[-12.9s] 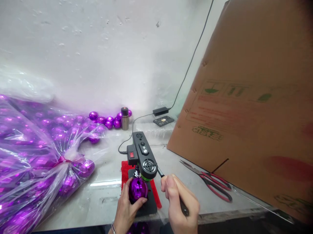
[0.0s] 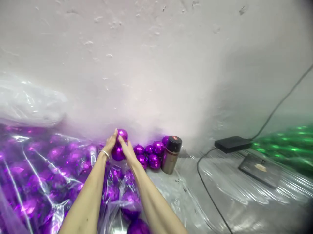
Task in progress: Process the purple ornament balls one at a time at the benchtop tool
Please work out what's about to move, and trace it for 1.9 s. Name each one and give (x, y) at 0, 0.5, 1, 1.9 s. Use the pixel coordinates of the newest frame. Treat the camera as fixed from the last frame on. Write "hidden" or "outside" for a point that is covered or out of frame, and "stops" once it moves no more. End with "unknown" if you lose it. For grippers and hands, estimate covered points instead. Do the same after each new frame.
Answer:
bunch of purple ornament balls: (120, 145) (133, 167) (153, 198) (142, 206)

